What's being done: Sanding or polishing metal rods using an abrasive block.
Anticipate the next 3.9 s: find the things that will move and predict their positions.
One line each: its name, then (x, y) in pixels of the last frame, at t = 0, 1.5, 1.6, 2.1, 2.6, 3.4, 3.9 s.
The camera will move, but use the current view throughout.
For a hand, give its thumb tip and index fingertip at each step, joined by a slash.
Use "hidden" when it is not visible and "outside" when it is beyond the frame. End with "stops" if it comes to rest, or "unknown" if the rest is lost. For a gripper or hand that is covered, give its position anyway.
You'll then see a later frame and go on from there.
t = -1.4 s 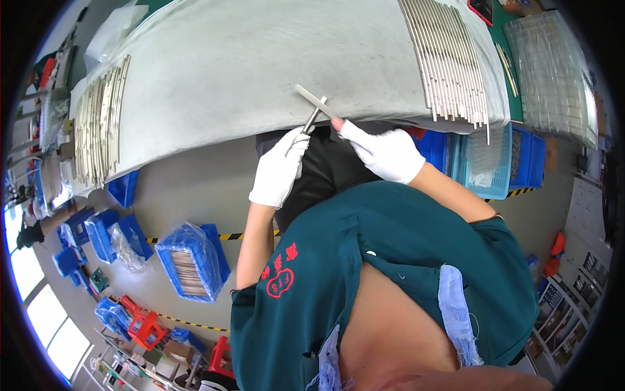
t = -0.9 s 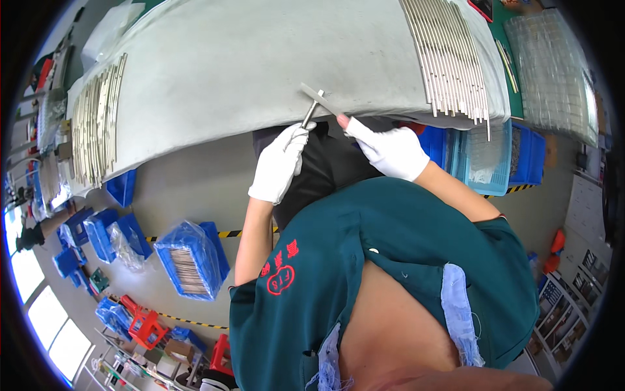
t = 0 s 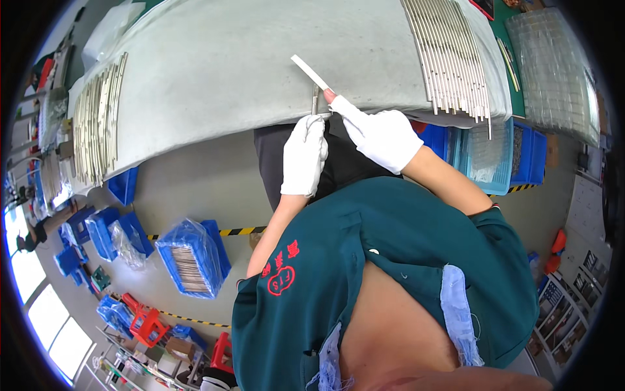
flat metal file: (311, 73) (487, 29) (445, 41) (438, 46) (348, 22) (338, 84) (326, 107)
metal rod: (314, 112) (411, 29) (404, 30) (396, 34) (396, 34) hidden hidden
metal rod: hidden hidden hidden (132, 97) (223, 59) (278, 150) (284, 148)
left hand: (318, 121)/(326, 119) (194, 99)/(173, 88) (159, 101)/(138, 98) (139, 93)/(130, 92) (217, 72)/(215, 65) (291, 136)/(287, 125) (300, 132)/(299, 122)
right hand: (355, 130)/(334, 98) (463, 75)/(446, 68) (426, 80)/(421, 71) (438, 75)/(433, 62) (365, 75)/(351, 61) (376, 130)/(360, 105) (374, 141)/(348, 123)

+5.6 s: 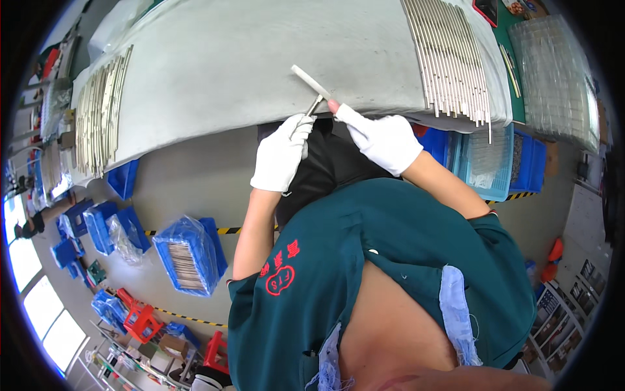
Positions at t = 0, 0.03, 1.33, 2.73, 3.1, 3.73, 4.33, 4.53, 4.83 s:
flat metal file: (311, 82) (313, 90) (313, 84) (327, 82) (463, 10) (336, 29) (350, 64) (344, 76) (335, 87)
metal rod: (299, 127) (299, 127) (316, 122) (350, 151) (396, 42) hidden hidden hidden hidden
metal rod: hidden hidden hidden hidden hidden (143, 84) (286, 130) (283, 135) (279, 146)
left hand: (306, 129)/(309, 119) (305, 129)/(308, 120) (320, 125)/(328, 124) (347, 153)/(351, 153) (185, 81)/(165, 74) (142, 72)/(137, 74) (293, 127)/(297, 123) (288, 131)/(296, 130) (292, 132)/(290, 125)
right hand: (359, 131)/(334, 109) (360, 135)/(336, 113) (356, 135)/(335, 105) (351, 129)/(337, 111) (444, 67)/(434, 53) (372, 93)/(353, 71) (383, 121)/(373, 86) (383, 130)/(372, 113) (376, 137)/(361, 111)

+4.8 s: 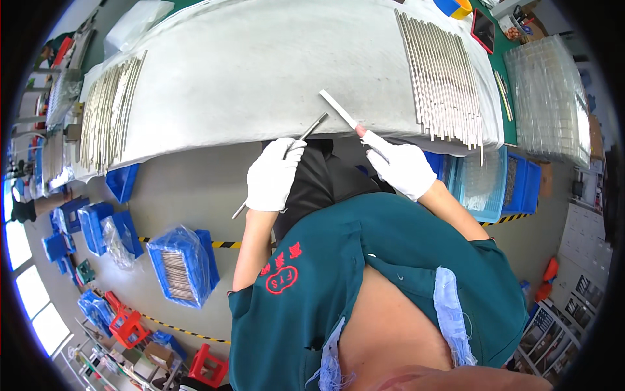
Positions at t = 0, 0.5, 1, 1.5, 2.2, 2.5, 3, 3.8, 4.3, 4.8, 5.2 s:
flat metal file: (339, 109) (331, 125) (318, 105) (333, 105) (314, 103) (322, 108) (334, 98) (325, 112) (326, 93) (321, 109) (325, 82)
metal rod: (283, 161) (282, 165) (285, 161) (290, 160) (302, 150) (306, 151) (312, 148) (319, 141) (320, 138) (316, 142) (314, 144)
left hand: (296, 148)/(295, 142) (301, 150)/(300, 138) (304, 150)/(303, 138) (303, 152)/(305, 144) (307, 153)/(313, 148) (310, 154)/(316, 150) (313, 153)/(321, 151) (324, 143)/(330, 142) (323, 143)/(331, 141) stops
right hand: (374, 158)/(362, 133) (373, 163)/(356, 141) (359, 151)/(341, 132) (370, 154)/(356, 136) (357, 152)/(336, 130) (361, 154)/(341, 130) (367, 149)/(352, 125) (364, 157)/(346, 127) (357, 143)/(342, 114) (364, 155)/(342, 129) (356, 135)/(347, 102)

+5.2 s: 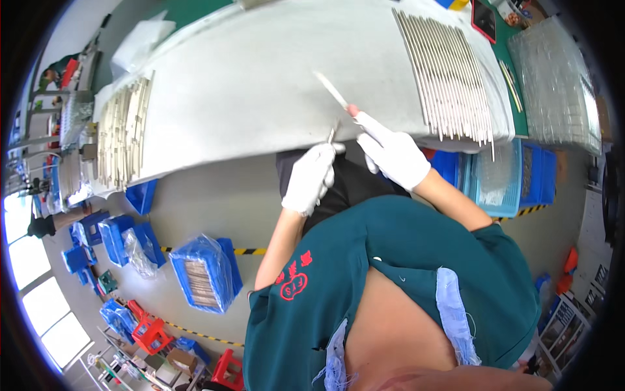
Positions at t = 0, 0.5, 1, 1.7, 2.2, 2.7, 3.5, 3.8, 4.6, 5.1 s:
flat metal file: (332, 91) (472, 48) (418, 50) (367, 39) (367, 41) (360, 41) (357, 116) (345, 130) (335, 115) (338, 131)
metal rod: (325, 152) (343, 86) (404, 54) hidden hidden hidden hidden hidden hidden hidden
metal rod: hidden hidden hidden (152, 118) (162, 111) (221, 84) (301, 166) (300, 169) (300, 171) (308, 161)
left hand: (331, 150)/(342, 151) (363, 111)/(375, 99) (321, 75)/(313, 50) (169, 108)/(161, 111) (173, 96)/(167, 99) (224, 86)/(222, 84) (313, 159)/(312, 150) (313, 161)/(313, 150) (310, 163)/(312, 146) (316, 159)/(317, 151)
right hand: (366, 140)/(355, 109) (464, 98)/(466, 71) (415, 104)/(418, 72) (375, 85)/(377, 61) (375, 90)/(375, 63) (372, 89)/(371, 64) (386, 160)/(375, 133) (382, 164)/(364, 144) (377, 154)/(359, 135) (379, 163)/(357, 144)

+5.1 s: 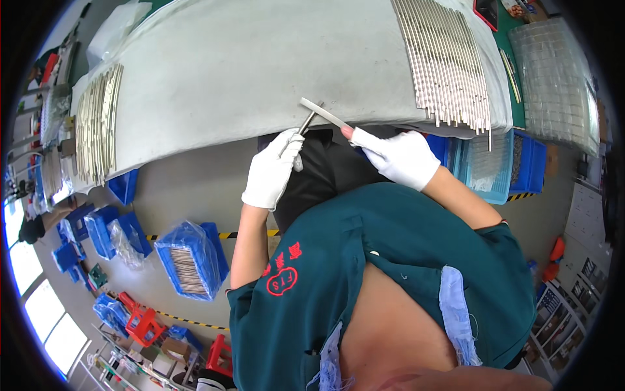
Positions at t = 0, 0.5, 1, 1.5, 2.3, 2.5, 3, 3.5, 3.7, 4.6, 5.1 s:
flat metal file: (323, 112) (311, 95) (328, 99) (313, 90) (328, 103) (318, 91) (331, 91) hidden hidden (383, 13) (369, 27)
metal rod: (290, 146) (292, 140) (301, 140) (309, 138) (311, 139) (313, 137) (319, 138) (359, 106) (350, 45) hidden hidden
metal rod: hidden hidden hidden hidden hidden hidden hidden hidden hidden (131, 108) (150, 102)
left hand: (298, 143)/(300, 133) (296, 141)/(298, 131) (304, 144)/(309, 136) (314, 142)/(314, 127) (317, 139)/(314, 124) (317, 142)/(314, 123) (326, 138)/(327, 124) (365, 108)/(369, 102) (367, 72)/(370, 66) (136, 98)/(132, 98) (149, 84)/(150, 88)
right hand: (368, 147)/(344, 127) (356, 139)/(333, 117) (368, 146)/(360, 131) (359, 139)/(338, 111) (369, 143)/(346, 117) (360, 135)/(338, 109) (366, 129)/(346, 106) (361, 126)/(353, 114) (358, 126)/(349, 111) (390, 67)/(390, 40) (380, 87)/(379, 53)

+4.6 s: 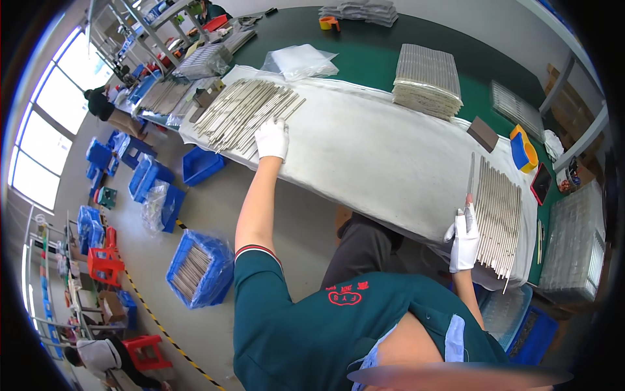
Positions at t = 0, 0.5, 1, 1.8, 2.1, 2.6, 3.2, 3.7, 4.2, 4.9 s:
flat metal file: (472, 176) (460, 182) (429, 207) (410, 226) (413, 213) (418, 221) (410, 209) (416, 210) (414, 216) (413, 215)
metal rod: (276, 127) (289, 136) (382, 202) (366, 239) (366, 239) (366, 239) (366, 240) (384, 240) (394, 241) (396, 241)
left hand: (286, 125)/(282, 122) (299, 123)/(296, 127) (390, 204)/(390, 204) (380, 237)/(387, 230) (382, 237)/(388, 230) (381, 238)/(386, 229) (381, 238)/(386, 229) (387, 242)/(391, 242) (400, 241)/(404, 241) (400, 240)/(404, 241)
right hand: (461, 213)/(468, 196) (450, 224)/(458, 202) (429, 246)/(432, 223) (423, 263)/(416, 242) (424, 256)/(420, 233) (428, 264)/(424, 242) (420, 254)/(417, 229) (421, 255)/(422, 232) (421, 259)/(420, 233) (419, 259)/(420, 234)

